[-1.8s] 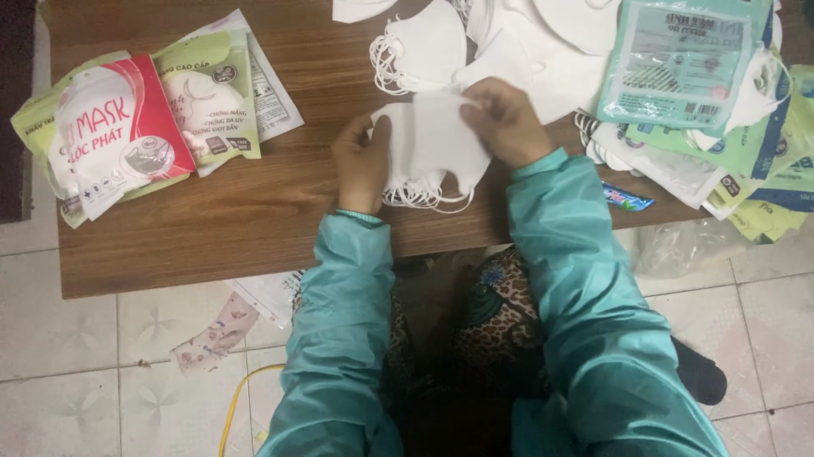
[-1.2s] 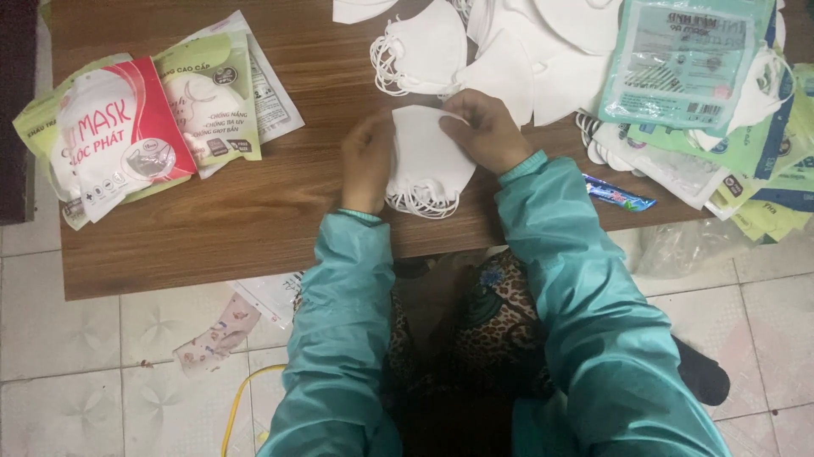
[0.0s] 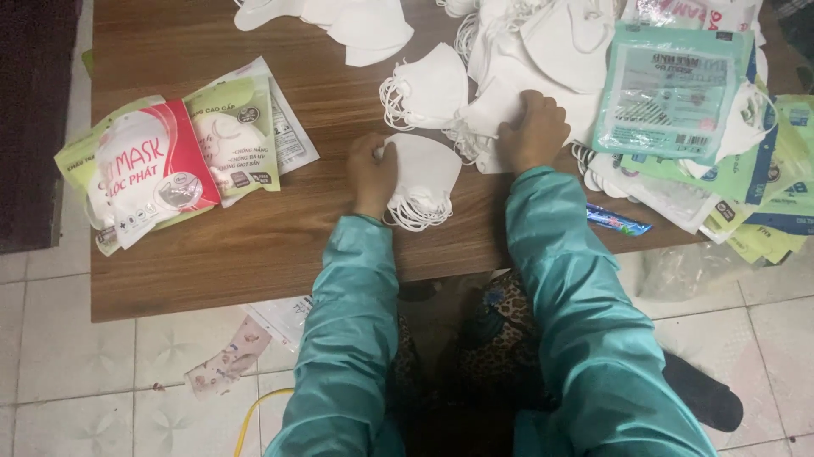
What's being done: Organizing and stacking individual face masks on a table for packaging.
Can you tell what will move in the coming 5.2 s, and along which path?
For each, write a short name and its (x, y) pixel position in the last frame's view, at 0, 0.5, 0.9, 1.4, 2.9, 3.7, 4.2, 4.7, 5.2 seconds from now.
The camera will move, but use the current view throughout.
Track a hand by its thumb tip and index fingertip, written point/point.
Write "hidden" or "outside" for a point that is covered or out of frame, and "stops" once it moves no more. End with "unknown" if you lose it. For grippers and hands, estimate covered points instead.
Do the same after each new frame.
stack of white face masks: (421, 180) (418, 175) (415, 184) (423, 182) (409, 171) (411, 172) (404, 174) (419, 188) (424, 185)
white folded face mask: (496, 109) (493, 114) (448, 158) (435, 166) (415, 154) (414, 155) (402, 152) hidden hidden
white folded face mask: hidden hidden hidden hidden (482, 136) (476, 136) (462, 152) (437, 178) (429, 175)
left hand: (390, 146)/(390, 140) (382, 143)/(382, 135) (390, 143)/(395, 134) (399, 142)/(405, 133) (364, 137)/(367, 122) (370, 140)/(370, 125) (369, 141)/(367, 126) (394, 147)/(397, 138) (397, 150)/(398, 133)
right hand: (508, 127)/(524, 96) (527, 91)/(528, 87) (464, 125)/(464, 118) (450, 138)/(446, 133) (492, 139)/(512, 119) (498, 122)/(503, 114) (480, 125)/(477, 114) (440, 153)/(441, 144) (449, 151)/(452, 137)

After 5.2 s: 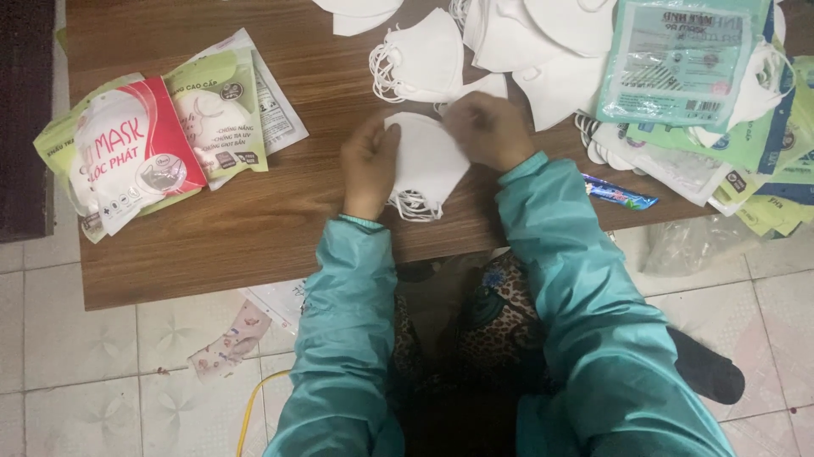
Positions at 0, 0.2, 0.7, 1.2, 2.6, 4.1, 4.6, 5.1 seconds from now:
stack of white face masks: (422, 166) (419, 166) (419, 166) (418, 165) (421, 168) (418, 168) (416, 180) (418, 187)
white folded face mask: (486, 89) (478, 116) (477, 117) (482, 109) (426, 156) (421, 157) hidden hidden
white folded face mask: hidden hidden hidden hidden (481, 111) (463, 111) (438, 143) (433, 163)
left hand: (392, 129)/(394, 110) (386, 133)/(381, 98) (384, 137)/(397, 122) (388, 135)/(391, 118) (391, 130)/(399, 124) (386, 128)/(387, 124) (390, 124)/(397, 113) (396, 124)/(409, 118)
right hand: (449, 128)/(452, 113) (490, 112)/(506, 96) (490, 122)/(507, 101) (508, 90)/(512, 83) (491, 115)/(515, 93) (490, 116)/(490, 97) (448, 128)/(452, 80) (433, 139)/(431, 116)

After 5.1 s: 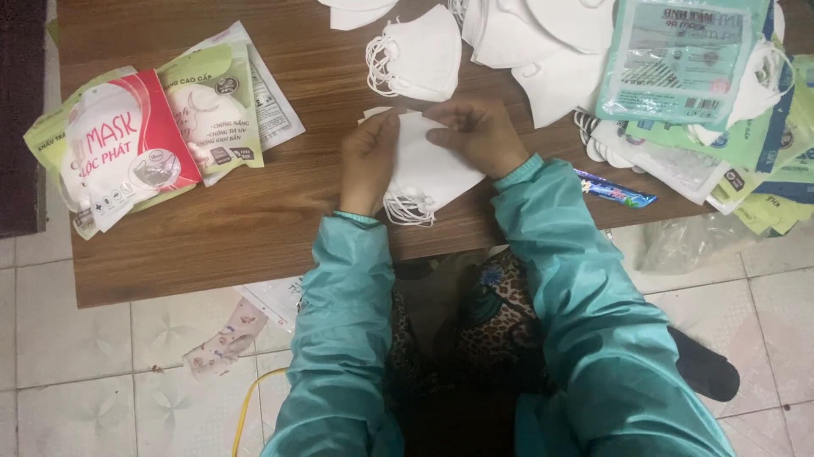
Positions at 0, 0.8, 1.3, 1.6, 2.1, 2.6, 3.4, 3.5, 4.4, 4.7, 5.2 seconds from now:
stack of white face masks: (415, 184) (402, 173) (463, 133) (473, 123) (461, 127) stops
white folded face mask: hidden hidden (471, 106) (479, 102) (481, 104) (476, 94) (428, 165) (427, 165) (421, 145) stops
white folded face mask: (430, 160) (336, 115) (358, 121) (380, 130) (391, 136) (387, 135) hidden hidden hidden hidden hidden
left hand: (393, 120)/(406, 114) (275, 113)/(279, 97) (299, 113)/(302, 98) (332, 115)/(332, 99) (352, 117)/(353, 101) (359, 117)/(361, 102) (392, 121)/(399, 111) (393, 120)/(400, 109) (397, 132)/(405, 117) stops
right hand: (431, 136)/(428, 113) (382, 169)/(379, 148) (453, 149)/(447, 129) (475, 139)/(492, 100) (481, 133)/(490, 89) (482, 104)/(486, 90) (419, 151)/(421, 137) (416, 149)/(421, 135) (457, 116)/(465, 101) (481, 133)/(493, 95) (483, 130)/(498, 107)

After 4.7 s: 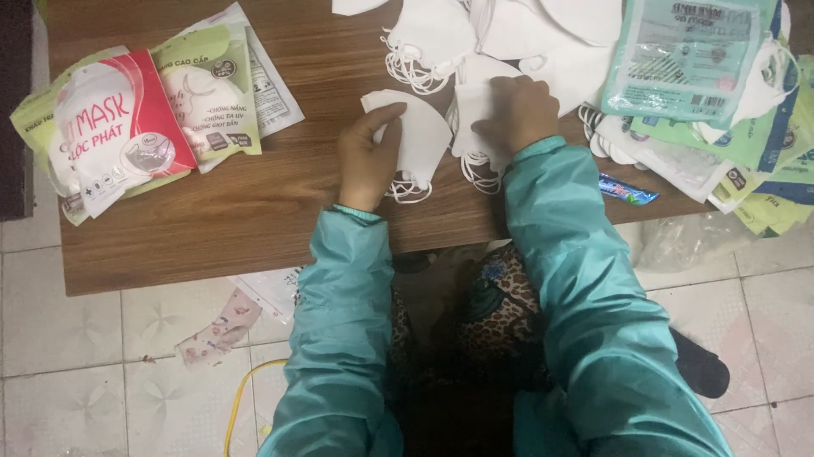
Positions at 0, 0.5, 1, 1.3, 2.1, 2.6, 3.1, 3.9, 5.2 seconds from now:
white folded face mask: (481, 99) (476, 99) (472, 99) (472, 99) (471, 98) (469, 94) (427, 156) (414, 149) (414, 147)
left hand: (395, 124)/(402, 109) (401, 124)/(403, 111) (400, 125)/(404, 114) (400, 126)/(404, 113) (400, 126)/(404, 113) (402, 125)/(404, 112) (419, 112)/(416, 116) (406, 119)/(407, 122) (401, 118)/(408, 126)
right hand: (482, 126)/(494, 87) (483, 123)/(499, 100) (489, 121)/(497, 105) (494, 116)/(498, 105) (494, 124)/(495, 96) (494, 120)/(494, 106) (445, 141)/(448, 125) (482, 130)/(490, 90) (492, 129)/(490, 106)

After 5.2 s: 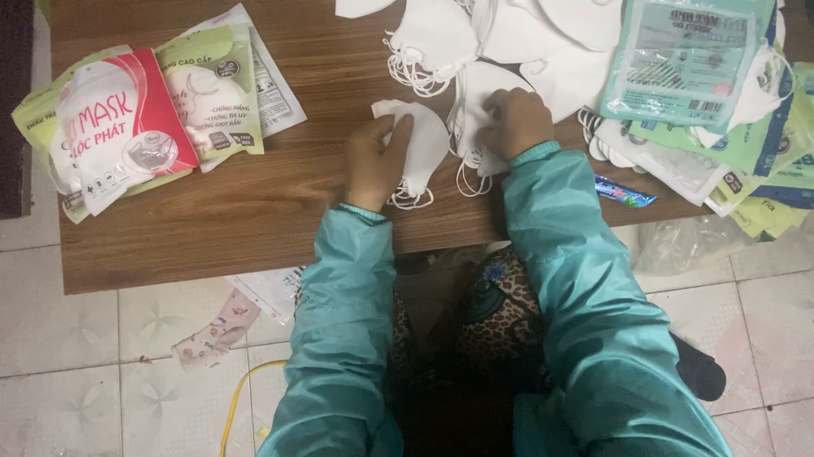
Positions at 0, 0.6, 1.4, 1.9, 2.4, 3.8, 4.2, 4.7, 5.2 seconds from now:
white folded face mask: (483, 104) (475, 121) (445, 183) (443, 163) (444, 163) (425, 146) stops
left hand: (401, 119)/(408, 127) (404, 122)/(401, 120) (397, 118)/(403, 123) (410, 121)/(419, 126) (420, 132)/(425, 132) (407, 129)/(399, 121) (407, 130)/(403, 122) (398, 123)/(403, 119) (405, 130)/(403, 121)
right hand: (491, 131)/(489, 108) (465, 125)/(481, 80) (447, 159)/(438, 153) (437, 143)/(436, 136) (433, 141)/(433, 135) (478, 127)/(495, 99) (483, 125)/(502, 90) (493, 115)/(492, 100) (487, 100)/(496, 75)

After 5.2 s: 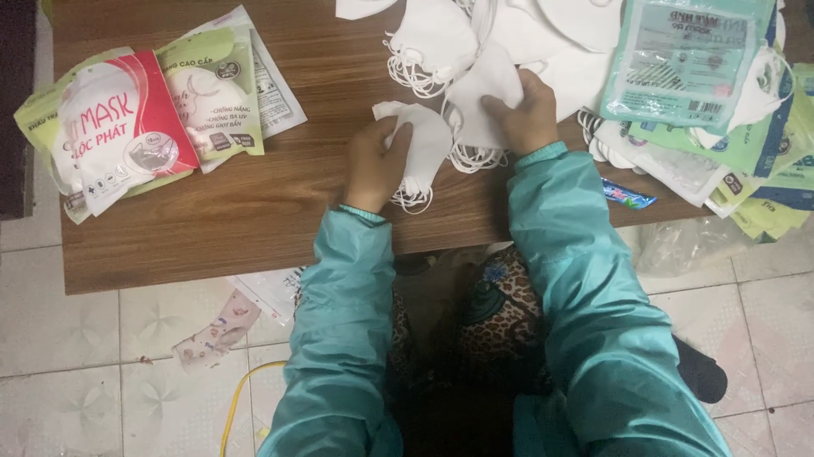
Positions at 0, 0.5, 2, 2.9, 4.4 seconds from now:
white folded face mask: (485, 96) (460, 128) (429, 147) (426, 148) hidden
white folded face mask: hidden hidden (481, 100) (480, 102) (438, 140)
left hand: (407, 131)/(405, 122) (393, 118)/(393, 115) (407, 129)/(406, 124) (408, 130)/(405, 122) (397, 123)/(402, 117)
right hand: (489, 102)/(498, 77) (460, 126)/(462, 105) (484, 123)/(506, 71) (493, 115)/(495, 75) (460, 119)/(449, 100)

